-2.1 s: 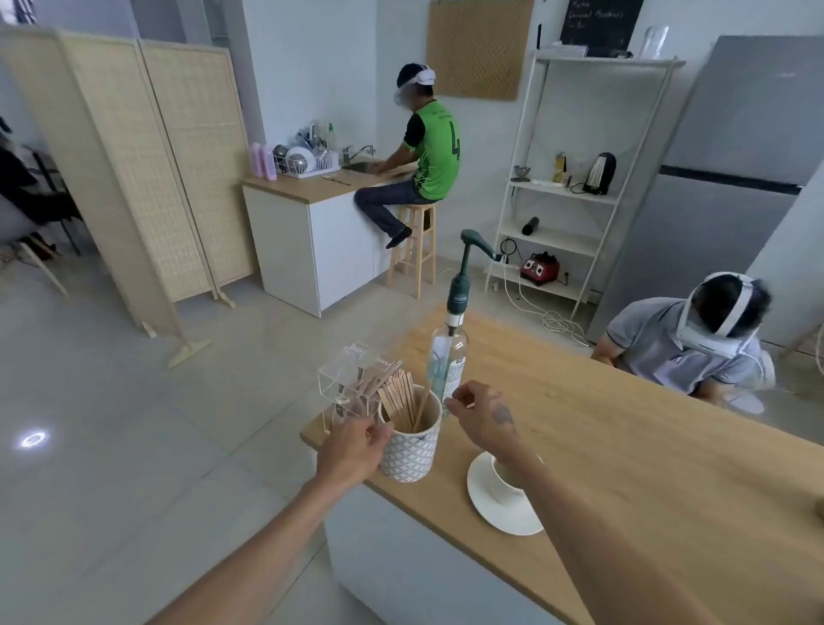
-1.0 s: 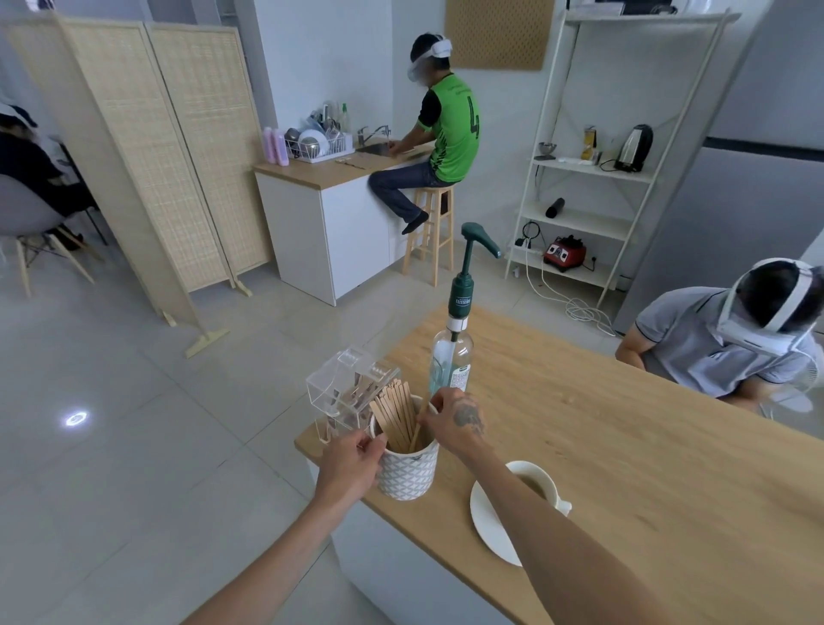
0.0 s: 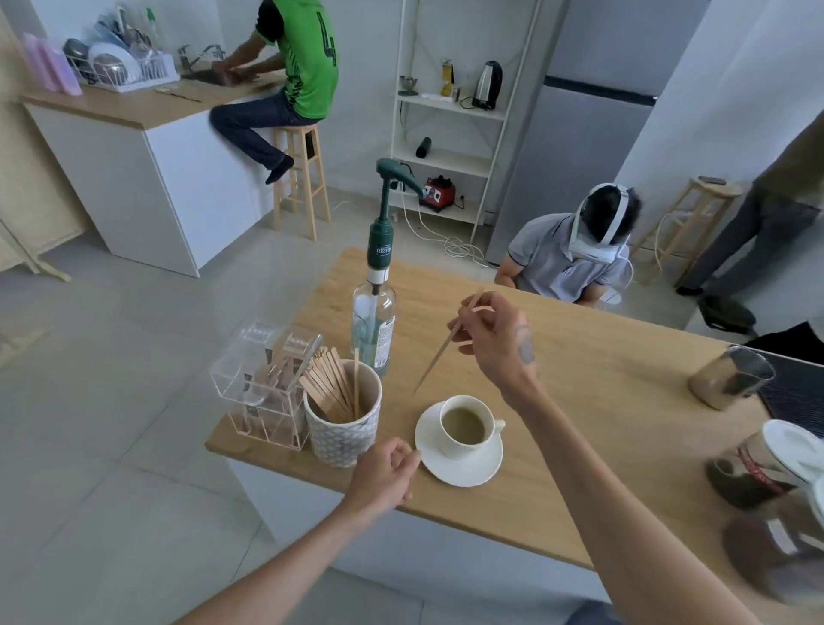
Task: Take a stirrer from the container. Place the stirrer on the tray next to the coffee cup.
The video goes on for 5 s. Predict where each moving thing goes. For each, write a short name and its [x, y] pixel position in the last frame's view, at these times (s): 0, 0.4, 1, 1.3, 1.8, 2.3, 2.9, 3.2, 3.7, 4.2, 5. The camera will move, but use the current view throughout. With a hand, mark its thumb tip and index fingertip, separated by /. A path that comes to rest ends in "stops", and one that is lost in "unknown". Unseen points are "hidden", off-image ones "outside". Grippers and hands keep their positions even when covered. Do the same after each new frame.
wooden stirrer: [448, 341] [546, 393] [537, 438] [522, 436] [516, 427] [512, 407] stops
white coffee cup: [465, 428] [465, 428] [465, 428] [465, 428] [465, 428] [467, 432] [467, 430] [474, 406] [467, 309] [439, 248] [434, 236]
left hand: [418, 451]/[412, 461] [440, 449]/[423, 435] [435, 451]/[431, 419] [434, 449]/[433, 417] [432, 450]/[428, 419] [454, 471]/[435, 407] [464, 467]/[456, 410] [474, 441]/[464, 391] [464, 345]/[449, 296] [431, 281]/[422, 240] [397, 116]/[384, 149]
right hand: [467, 311]/[464, 311] [546, 376]/[548, 370] [508, 425]/[514, 407] [487, 420]/[492, 404] [484, 419]/[489, 407] [502, 433]/[497, 436] [495, 442]/[492, 451] [501, 409]/[500, 423] [496, 313]/[494, 328] [470, 250]/[463, 260] [468, 239]/[461, 251]

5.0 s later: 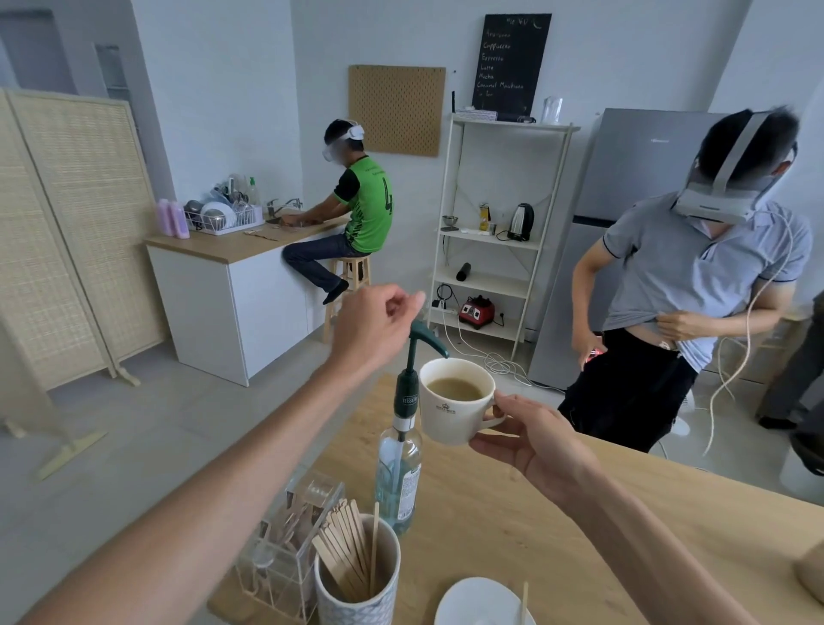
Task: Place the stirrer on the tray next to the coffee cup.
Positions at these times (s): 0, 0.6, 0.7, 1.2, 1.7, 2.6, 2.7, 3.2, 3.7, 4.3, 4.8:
white coffee cup: [455, 399] [457, 393] [456, 390] [457, 389] [454, 397] [462, 400] [463, 400] [474, 447] [502, 541] [505, 611] [498, 620]
left hand: [422, 292]/[411, 316] [436, 312]/[431, 338] [436, 312]/[433, 335] [435, 316]/[425, 341] [434, 325]/[422, 353] [440, 298]/[433, 308] [408, 300]/[412, 312] [424, 408]/[456, 429] [460, 495]/[496, 538] [480, 572]/[502, 588] [472, 582]/[494, 599]
right hand: [491, 399]/[483, 412] [493, 393]/[486, 405] [493, 390]/[486, 403] [494, 387]/[483, 399] [490, 398]/[481, 410] [499, 402]/[490, 411] [500, 403]/[491, 412] [512, 448]/[510, 461] [539, 549]/[540, 562] outside outside

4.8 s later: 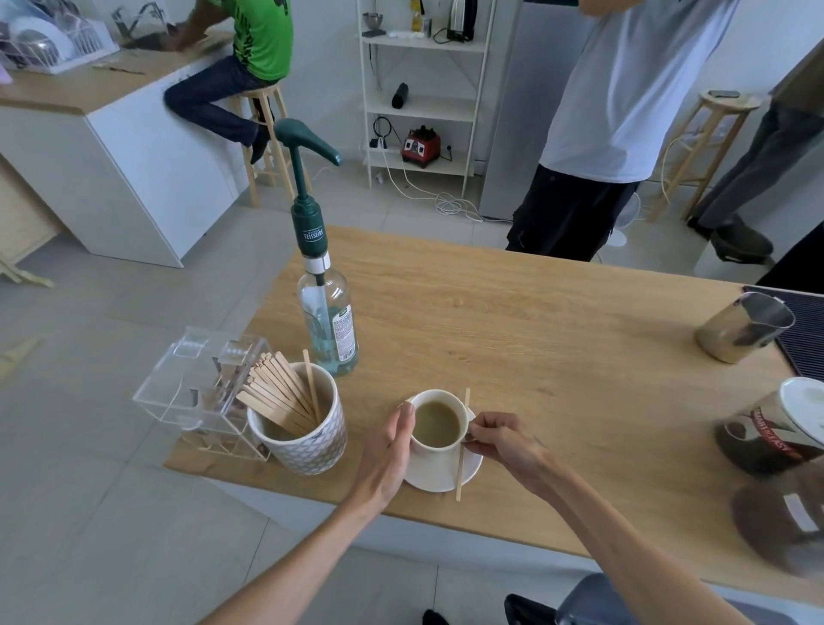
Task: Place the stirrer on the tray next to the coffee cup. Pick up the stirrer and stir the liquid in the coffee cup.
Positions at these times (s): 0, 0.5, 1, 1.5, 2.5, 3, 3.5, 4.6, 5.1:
wooden stirrer: [463, 445] [463, 445] [463, 445] [462, 441] [515, 369] [469, 406] [469, 417] [424, 434] [430, 455]
left hand: [411, 400]/[434, 409] [446, 469]/[429, 399] [451, 467]/[415, 381] [455, 459]/[425, 380] [450, 460]/[434, 389] [463, 461]/[423, 378] [465, 462]/[433, 390] [457, 462]/[429, 398] [458, 463]/[427, 395]
right hand: [468, 430]/[464, 440] [470, 432]/[463, 441] [471, 390]/[481, 401] [461, 395]/[478, 403] [536, 321]/[538, 319] [504, 400]/[505, 399] [495, 406]/[492, 407] [492, 410]/[487, 411] [501, 422]/[495, 424]

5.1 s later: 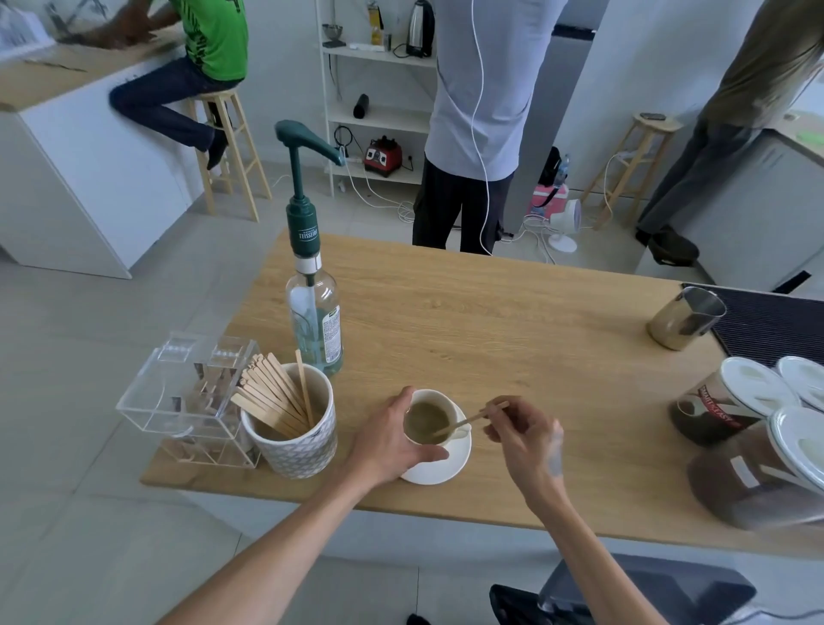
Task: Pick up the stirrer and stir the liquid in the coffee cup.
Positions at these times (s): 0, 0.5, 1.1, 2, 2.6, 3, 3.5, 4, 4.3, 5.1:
wooden stirrer: [466, 420] [466, 402] [470, 410] [455, 418] [449, 410] [452, 418] [465, 399] [464, 415] [457, 414] [488, 408]
right hand: [492, 409]/[486, 411] [487, 397]/[483, 396] [498, 398]/[490, 401] [480, 406]/[474, 407] [476, 401]/[469, 403] [479, 399]/[473, 402] [487, 391]/[480, 392] [486, 400]/[478, 403] [483, 401]/[476, 404] [537, 390]/[528, 386]

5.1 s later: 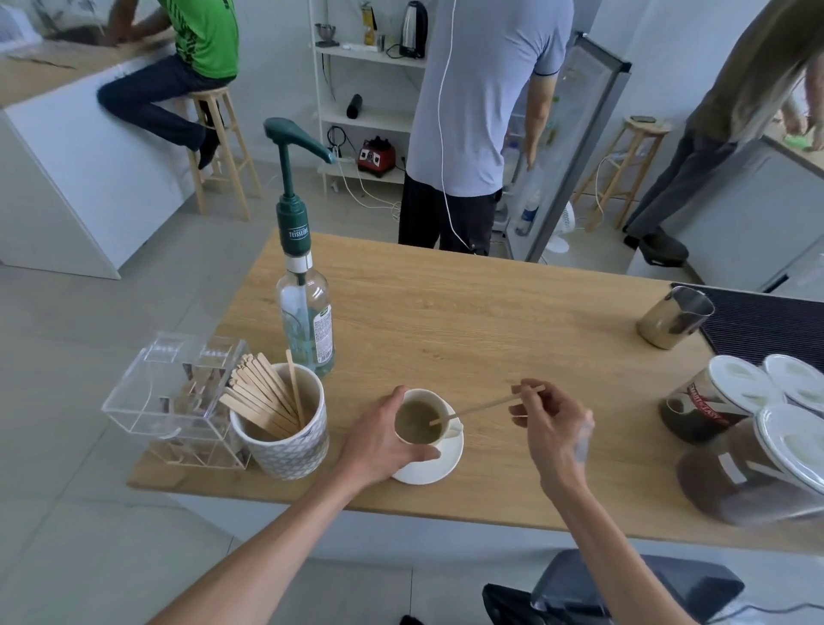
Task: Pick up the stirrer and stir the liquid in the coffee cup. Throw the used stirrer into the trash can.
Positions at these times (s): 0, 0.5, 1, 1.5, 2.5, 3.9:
wooden stirrer: [479, 407] [488, 387] [492, 410] [493, 409] [719, 611] hidden
left hand: [444, 451]/[408, 394] [445, 452]/[407, 391] [442, 451]/[412, 395] [443, 452]/[416, 399] [582, 509]/[573, 485] [617, 561]/[600, 537]
right hand: [528, 389]/[519, 384] [536, 367]/[531, 376] [542, 390]/[536, 406] [535, 403]/[531, 404] outside outside

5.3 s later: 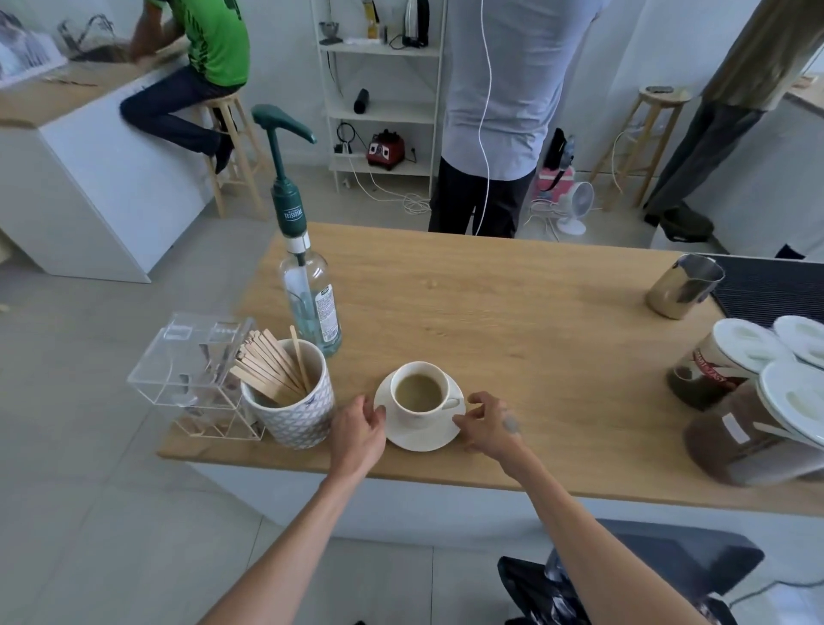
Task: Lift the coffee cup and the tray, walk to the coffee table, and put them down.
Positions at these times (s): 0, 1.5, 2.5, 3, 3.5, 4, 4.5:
white coffee cup: [420, 394] [517, 434] outside hidden hidden hidden hidden
white saucer: [420, 411] [510, 450] outside outside hidden hidden hidden
left hand: [381, 406]/[375, 410] [468, 447]/[460, 434] outside outside unknown
right hand: [456, 418]/[468, 402] [551, 472]/[562, 453] outside unknown

